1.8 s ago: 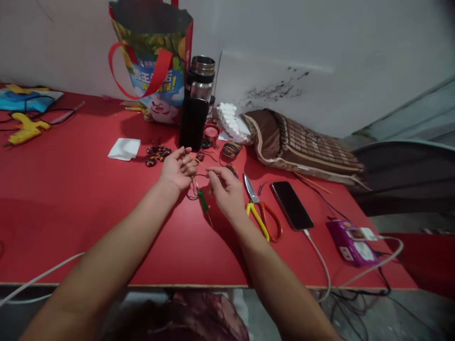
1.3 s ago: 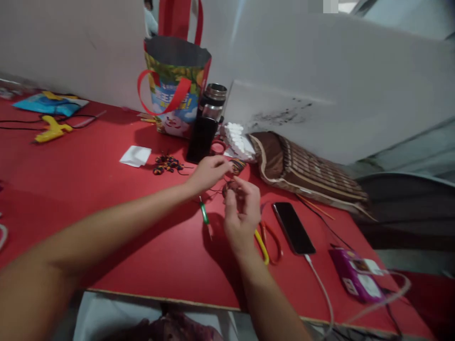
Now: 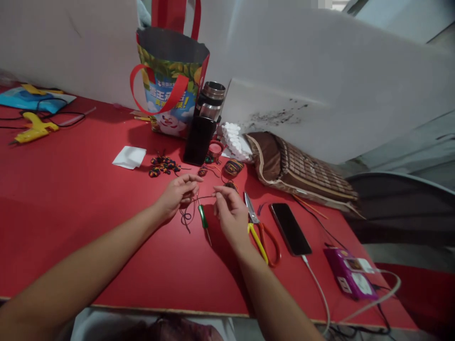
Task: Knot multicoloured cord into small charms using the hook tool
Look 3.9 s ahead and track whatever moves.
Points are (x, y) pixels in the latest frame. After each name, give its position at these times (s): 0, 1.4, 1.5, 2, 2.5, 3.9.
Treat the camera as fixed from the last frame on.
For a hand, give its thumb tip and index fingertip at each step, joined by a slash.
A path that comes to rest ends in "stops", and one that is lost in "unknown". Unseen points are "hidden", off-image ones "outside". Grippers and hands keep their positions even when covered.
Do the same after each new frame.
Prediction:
left hand: (202, 183)/(202, 182) (195, 188)/(200, 178) (199, 191)/(204, 180) (202, 192)/(205, 189) (198, 186)/(201, 180) (194, 194)/(205, 180)
right hand: (217, 194)/(212, 190) (197, 204)/(197, 196) (196, 207)/(195, 198) (203, 199)/(206, 196) (212, 194)/(209, 202) (209, 198)/(205, 206)

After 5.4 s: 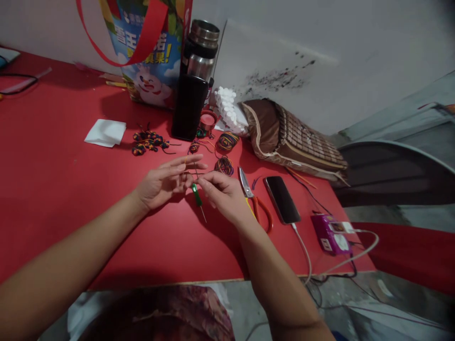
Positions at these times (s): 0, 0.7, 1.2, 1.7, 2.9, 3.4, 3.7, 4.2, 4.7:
green-handled hook tool: (198, 196) (198, 196) (198, 196) (198, 196) (198, 196) (198, 196) (198, 196) (194, 193) (211, 199)
multicoloured working cord: (195, 173) (198, 175) (192, 176) (193, 177) (188, 179) (190, 181) (189, 174) (184, 176) (183, 174)
left hand: (189, 168)/(202, 158) (200, 178)/(205, 174) (194, 166)/(201, 163) (198, 170)/(201, 164) (194, 172)/(199, 162) (196, 173)/(199, 164) (191, 170)/(196, 161) (190, 170)/(195, 158) (189, 168)/(195, 154)
right hand: (198, 178)/(197, 186) (205, 170)/(207, 179) (189, 188)/(184, 190) (189, 189)/(184, 191) (189, 195)/(184, 196) (186, 197)/(181, 200) (206, 175)/(209, 189) (199, 196)/(200, 196) (211, 205)/(200, 185)

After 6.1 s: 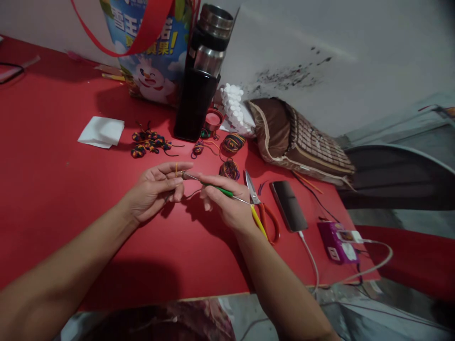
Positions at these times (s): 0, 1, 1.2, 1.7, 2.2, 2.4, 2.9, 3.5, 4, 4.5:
green-handled hook tool: (224, 192) (220, 188) (219, 215) (204, 216) (215, 214) (207, 211) (213, 192) (203, 206) (243, 218) (235, 203)
multicoloured working cord: (182, 177) (180, 180) (179, 182) (185, 184) (183, 186) (184, 186) (176, 178) (184, 179) (180, 177) (185, 181)
left hand: (187, 181)/(192, 165) (185, 181)/(189, 168) (185, 180)/(190, 168) (193, 185)/(196, 173) (190, 184)/(195, 169) (194, 187)/(198, 173) (186, 174)/(186, 159) (194, 180)/(195, 167) (187, 179)/(193, 162) (192, 187)/(198, 168)
right hand: (205, 189)/(201, 177) (219, 167)/(206, 186) (191, 196)/(207, 215) (186, 201)/(187, 200) (196, 217)/(205, 217) (191, 206)/(202, 221) (197, 188)/(199, 205) (181, 197)/(187, 211) (250, 185)/(214, 205) (221, 192)/(209, 187)

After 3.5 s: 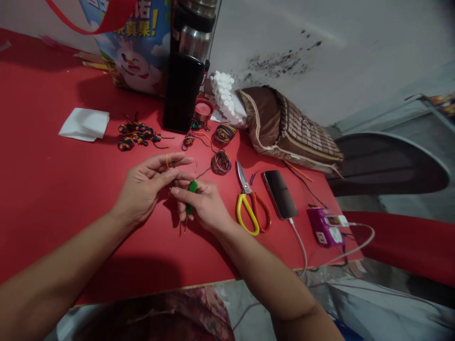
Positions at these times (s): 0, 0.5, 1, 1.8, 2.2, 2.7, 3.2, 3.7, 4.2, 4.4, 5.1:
green-handled hook tool: (191, 196) (228, 204) (222, 191) (207, 190) (209, 183) (213, 180) (214, 182) (206, 190) (198, 197) stops
left hand: (182, 170)/(182, 158) (175, 169)/(180, 152) (179, 177)/(185, 158) (179, 178)/(183, 157) (179, 179)/(181, 160) (173, 182)/(180, 157) (175, 179)/(181, 158) (171, 179)/(176, 153) (176, 184)/(176, 160) (168, 184)/(167, 154) (175, 186)/(171, 159)
right hand: (168, 189)/(177, 203) (235, 171)/(201, 194) (209, 181)/(197, 177) (193, 186)/(186, 174) (193, 177)/(187, 170) (199, 175)/(194, 171) (201, 176)/(194, 171) (194, 189)/(186, 177) (185, 190)/(181, 174) stops

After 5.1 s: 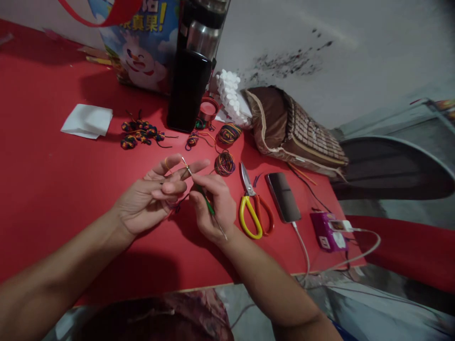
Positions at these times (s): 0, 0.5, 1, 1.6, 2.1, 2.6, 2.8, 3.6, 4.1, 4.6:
green-handled hook tool: (206, 199) (217, 195) (234, 197) (221, 187) (218, 187) (209, 193) (209, 192) (230, 191) (233, 194) (229, 196)
multicoloured working cord: (178, 175) (174, 173) (176, 178) (175, 172) (181, 175) (181, 175) (178, 174) (177, 175) (181, 177) (182, 185)
left hand: (180, 187)/(178, 159) (176, 185)/(183, 151) (169, 189)/(183, 161) (181, 184)/(187, 155) (190, 183)/(195, 161) (180, 188)/(182, 158) (180, 185)/(181, 160) (184, 181)/(190, 157) (185, 191)/(195, 168) (185, 197)/(198, 178)
right hand: (190, 195)/(190, 176) (200, 194)/(191, 180) (212, 196)/(205, 188) (212, 182)/(206, 174) (210, 180)/(202, 173) (200, 187)/(195, 175) (200, 187)/(196, 174) (222, 175)/(214, 181) (220, 181)/(212, 182) (218, 187)/(210, 189)

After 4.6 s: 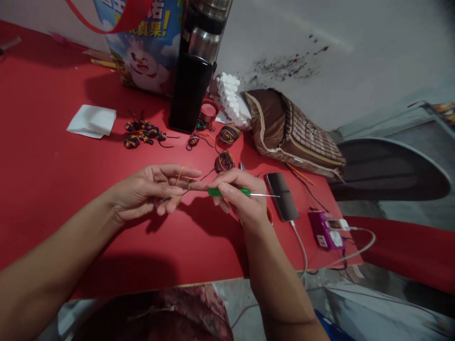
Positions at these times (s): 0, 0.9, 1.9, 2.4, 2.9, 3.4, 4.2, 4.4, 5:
green-handled hook tool: (227, 192) (222, 186) (217, 189) (216, 191) (213, 188) (222, 186) (219, 179) (218, 179) (221, 189)
multicoloured working cord: (183, 182) (181, 175) (180, 175) (179, 174) (176, 169) (178, 175) (179, 176) (181, 179) (185, 173)
left hand: (186, 193)/(198, 175) (187, 185)/(196, 166) (179, 185)/(187, 164) (181, 184)/(184, 157) (178, 179)/(181, 145) (180, 187)/(189, 165) (185, 185)/(195, 167) (186, 186)/(198, 170) (192, 181)/(199, 160)
right hand: (218, 185)/(210, 186) (214, 175)/(205, 178) (210, 179)/(200, 176) (209, 184)/(199, 179) (209, 181)/(200, 176) (213, 181)/(212, 175) (220, 174)/(211, 173) (222, 177)/(212, 176) (214, 182)/(203, 175)

